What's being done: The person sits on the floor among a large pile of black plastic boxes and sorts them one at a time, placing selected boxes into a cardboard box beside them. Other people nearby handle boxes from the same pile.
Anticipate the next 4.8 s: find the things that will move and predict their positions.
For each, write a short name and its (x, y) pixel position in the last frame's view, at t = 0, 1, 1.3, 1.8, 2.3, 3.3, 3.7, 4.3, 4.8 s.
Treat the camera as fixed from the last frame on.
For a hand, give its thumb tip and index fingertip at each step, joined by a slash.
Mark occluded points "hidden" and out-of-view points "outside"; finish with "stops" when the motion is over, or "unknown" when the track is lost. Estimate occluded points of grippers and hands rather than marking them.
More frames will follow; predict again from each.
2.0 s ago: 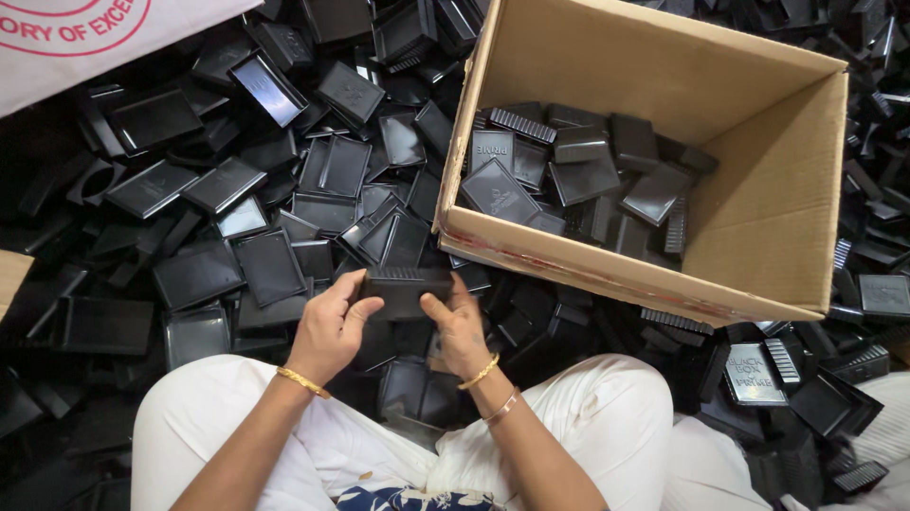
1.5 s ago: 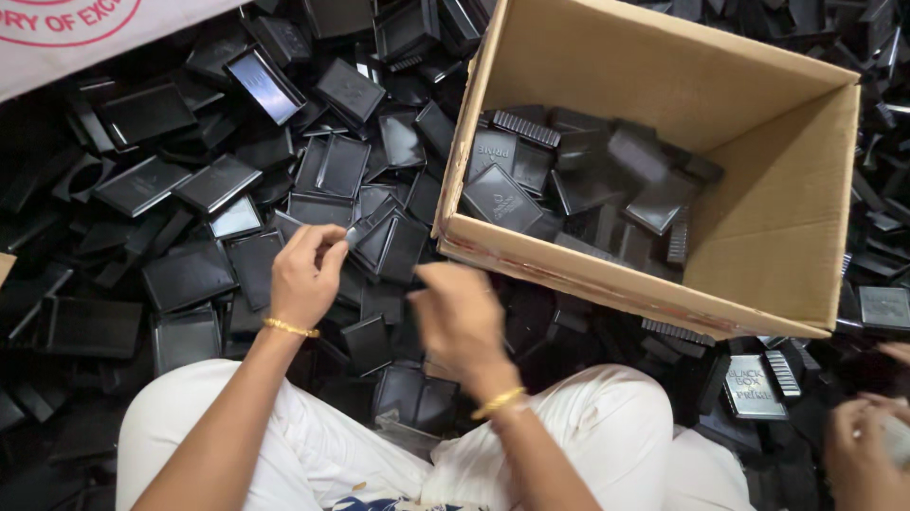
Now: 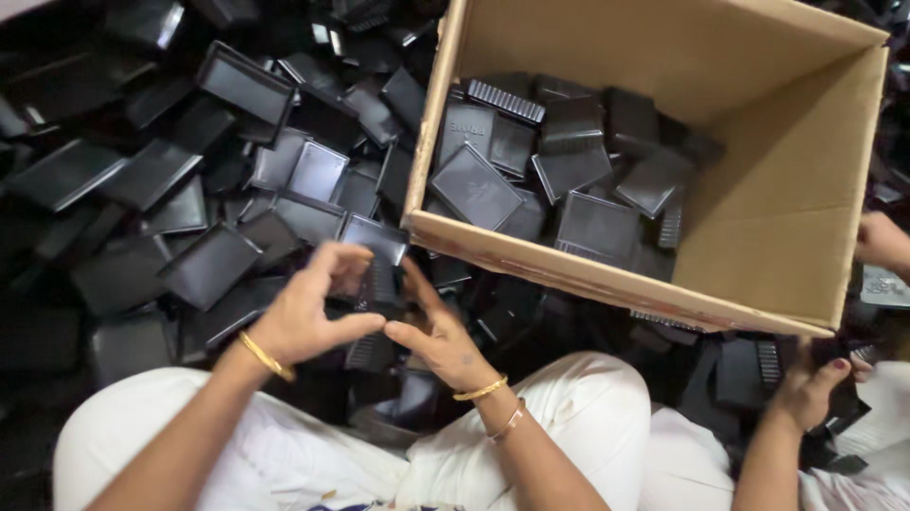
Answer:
black plastic box: (378, 291) (393, 322) (608, 92) (516, 179) stops
black plastic box: hidden hidden hidden (391, 285) (409, 292) (426, 286) (417, 310) (409, 324) (426, 316)
left hand: (372, 316)/(360, 247) (362, 310)/(353, 269) (157, 229)/(147, 219) (74, 317)/outside (161, 279)/(129, 268) (84, 315)/outside (86, 261)/(63, 254) (382, 354)/(388, 300) (417, 377)/(407, 324)
right hand: (391, 329)/(405, 263) (492, 295)/(491, 265) (484, 262)/(501, 236) (374, 338)/(375, 313) (436, 287)/(438, 245) (444, 297)/(446, 243) (447, 273)/(418, 254) (444, 269)/(416, 246) (457, 266)/(430, 256)

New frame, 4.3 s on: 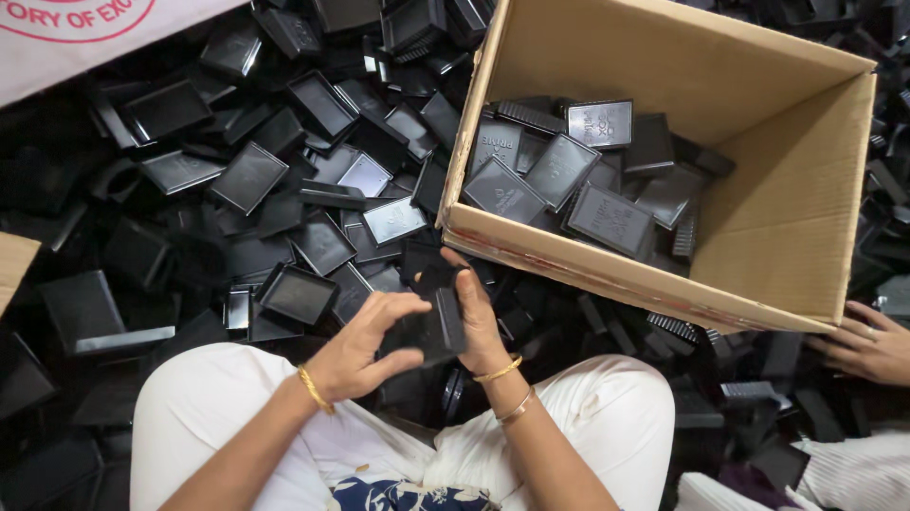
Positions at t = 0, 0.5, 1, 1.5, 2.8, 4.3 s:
black plastic box: (434, 326) (449, 321) (433, 287) (416, 295) (655, 151) hidden
black plastic box: hidden hidden hidden hidden (422, 298) (613, 115)
left hand: (410, 348)/(418, 297) (441, 371)/(435, 320) (425, 341)/(417, 281) (397, 318)/(391, 282) (411, 309)/(404, 281) (301, 290)/(302, 271)
right hand: (469, 274)/(443, 253) (481, 274)/(456, 265) (455, 310)/(463, 239) (436, 306)/(438, 267) (428, 305)/(441, 261) (447, 303)/(439, 275)

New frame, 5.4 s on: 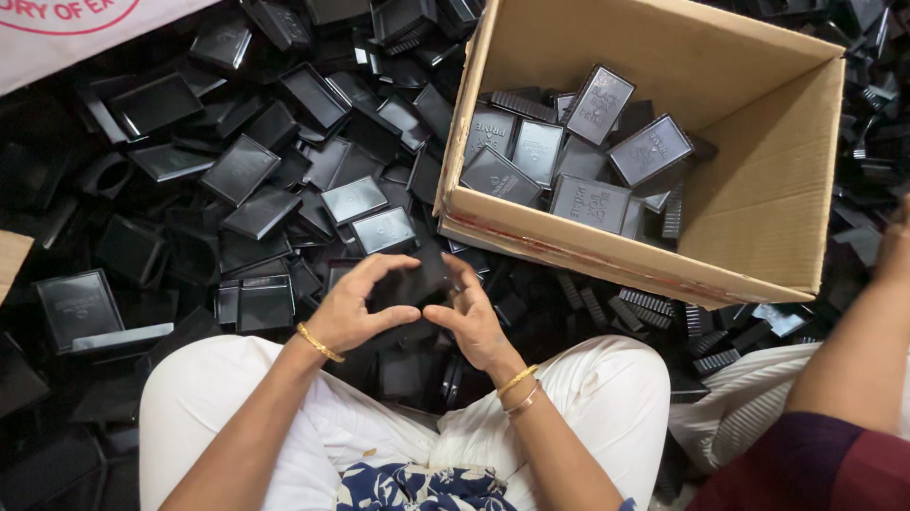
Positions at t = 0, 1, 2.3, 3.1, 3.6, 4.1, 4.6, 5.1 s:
black plastic box: (409, 281) (658, 127) (597, 160) stops
black plastic box: hidden hidden (401, 260) (427, 258) (406, 254) (694, 177) (685, 239) (685, 239)
black plastic box: hidden hidden hidden hidden hidden (382, 236) (391, 264) (409, 282)
left hand: (411, 313)/(411, 264) (328, 248)/(322, 223) (397, 289)/(380, 246) (417, 304)/(405, 244) (381, 269)/(377, 237) (154, 156)/(138, 136) (224, 178)/(173, 136) (338, 247)/(334, 227)
right hand: (430, 311)/(442, 255) (557, 233)/(598, 219) (417, 271)/(415, 231) (447, 249)/(439, 226) (446, 259)/(450, 235) (398, 266)/(396, 228) (395, 305)/(379, 274) (417, 309)/(412, 273)

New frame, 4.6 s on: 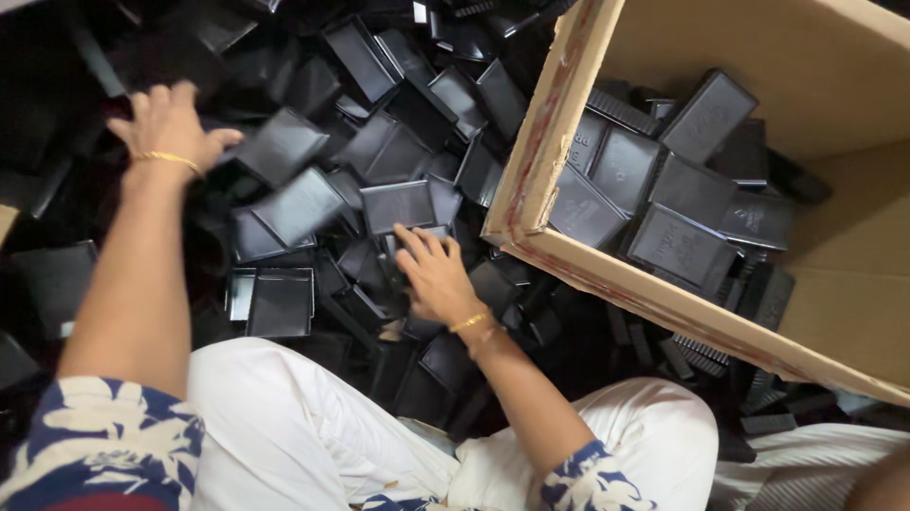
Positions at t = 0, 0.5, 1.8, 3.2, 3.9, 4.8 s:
black plastic box: (415, 250) (431, 271) (440, 275) (741, 265) stops
black plastic box: hidden hidden hidden (425, 304) (436, 283) (471, 283)
left hand: (245, 133)/(191, 77) (362, 228)/(360, 206) (404, 287)/(403, 255) (398, 261)/(406, 242) (441, 311)/(427, 256) (450, 329)/(447, 274)
right hand: (413, 293)/(401, 259) (437, 301)/(437, 263) (468, 281)/(467, 248) (451, 314)/(450, 251) (450, 316)/(463, 257) (495, 280)/(493, 248)

